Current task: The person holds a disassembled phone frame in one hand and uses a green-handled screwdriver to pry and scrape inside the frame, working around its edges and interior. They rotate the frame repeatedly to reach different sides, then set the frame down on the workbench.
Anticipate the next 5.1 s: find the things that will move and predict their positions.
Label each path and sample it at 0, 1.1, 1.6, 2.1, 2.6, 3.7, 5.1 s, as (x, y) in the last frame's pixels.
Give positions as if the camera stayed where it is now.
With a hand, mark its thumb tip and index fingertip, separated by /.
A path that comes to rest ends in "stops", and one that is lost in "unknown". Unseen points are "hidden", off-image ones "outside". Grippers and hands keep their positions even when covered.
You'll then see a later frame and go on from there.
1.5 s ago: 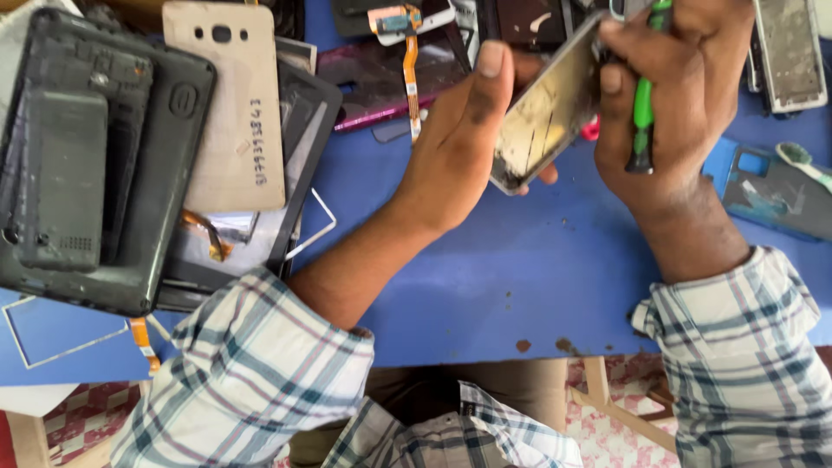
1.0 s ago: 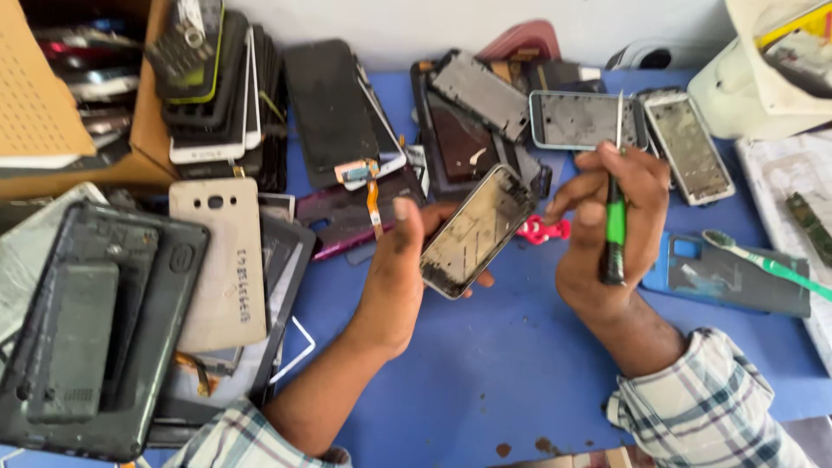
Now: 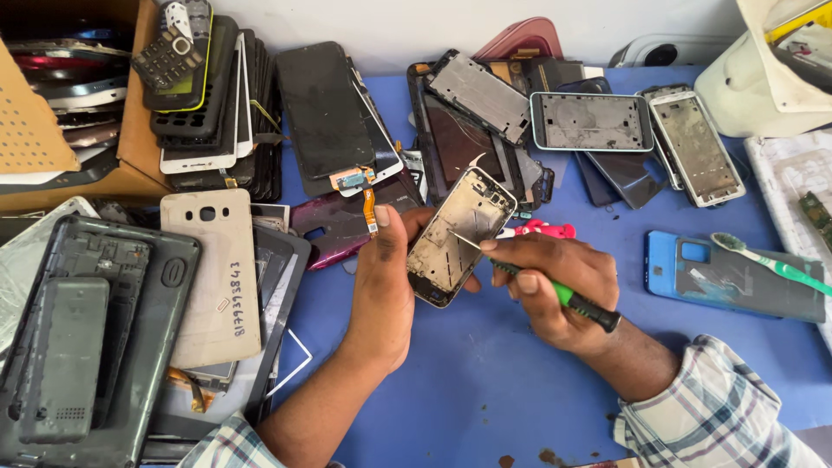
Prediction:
stripped silver metal phone frame: (460, 235) (448, 250) (445, 259) (463, 244) (463, 247) (472, 254) (465, 249)
green and black screwdriver: (538, 282) (543, 285) (541, 294) (535, 297) (538, 290) (545, 297) (526, 307)
left hand: (374, 211)/(463, 232) (398, 235)/(441, 264) (397, 238)/(437, 271) (392, 226)/(470, 234) (376, 227)/(466, 246) (400, 237)/(478, 243) (380, 216)/(476, 236)
right hand: (529, 267)/(502, 247) (526, 277)/(523, 256) (535, 297)/(541, 280) (531, 286)/(529, 282) (536, 279)/(524, 274) (538, 286)/(527, 275) (523, 288)/(522, 284)

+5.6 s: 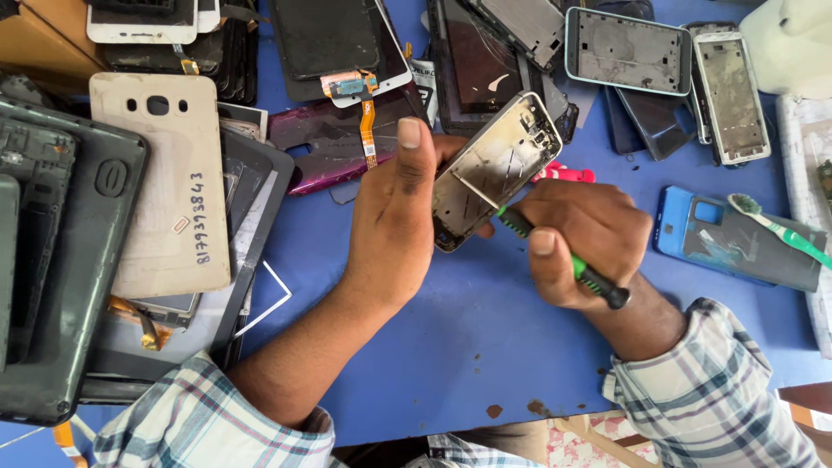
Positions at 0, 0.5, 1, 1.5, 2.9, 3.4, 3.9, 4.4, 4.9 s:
stripped silver metal phone frame: (493, 170) (495, 174) (497, 170) (494, 172) (480, 158) (480, 156) (479, 158) (486, 164) (488, 166)
green and black screwdriver: (541, 241) (543, 246) (567, 233) (546, 241) (559, 228) (551, 236) (542, 242) (560, 219) (543, 238)
left hand: (409, 117)/(500, 160) (410, 131)/(503, 161) (405, 121)/(503, 162) (405, 122)/(501, 164) (381, 102)/(485, 155) (380, 99)/(484, 156) (378, 103)/(482, 159) (396, 111)/(488, 162) (399, 121)/(490, 167)
right hand: (547, 220)/(537, 218) (548, 231)/(539, 219) (559, 217)/(551, 221) (554, 228)/(542, 219) (555, 205)/(544, 218) (552, 210)/(547, 218) (543, 219)/(539, 219) (556, 198)/(550, 210) (540, 212)/(534, 211)

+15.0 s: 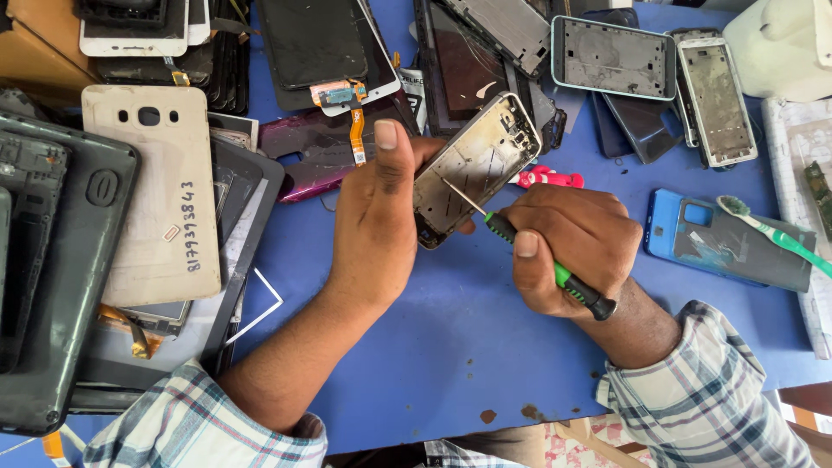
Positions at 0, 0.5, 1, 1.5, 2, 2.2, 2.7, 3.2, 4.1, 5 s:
stripped silver metal phone frame: (473, 169) (482, 184) (478, 180) (465, 158) (466, 161) (480, 176) (474, 171) (477, 174) (482, 181) (480, 180)
left hand: (379, 118)/(476, 161) (393, 131)/(483, 174) (381, 122)/(478, 173) (364, 108)/(462, 162) (369, 112)/(463, 164) (390, 122)/(475, 172) (382, 123)/(471, 171) (389, 132)/(474, 173) (397, 127)/(478, 173) (396, 137)/(479, 176)

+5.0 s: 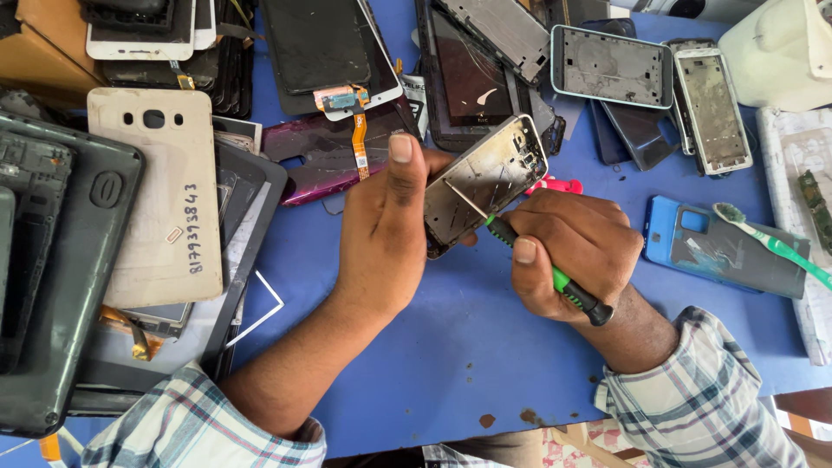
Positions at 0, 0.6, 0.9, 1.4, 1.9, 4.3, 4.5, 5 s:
stripped silver metal phone frame: (481, 185) (480, 183) (480, 183) (456, 151) (394, 103) (443, 103) (429, 114) (433, 142)
green and black screwdriver: (526, 252) (527, 251) (535, 246) (551, 232) (525, 213) hidden (574, 190) (515, 246)
left hand: (398, 142)/(479, 181) (395, 141)/(475, 181) (395, 142)/(475, 181) (365, 120)/(450, 151) (333, 109)/(394, 100) (301, 119)/(418, 134) (258, 125)/(399, 135) (270, 147)/(402, 143)
right hand: (519, 230)/(517, 224) (517, 228)/(516, 220) (528, 225)/(525, 217) (545, 206)/(540, 210) (504, 191)/(508, 187) (507, 177)/(512, 147) (538, 166)/(547, 132) (475, 220)/(484, 203)

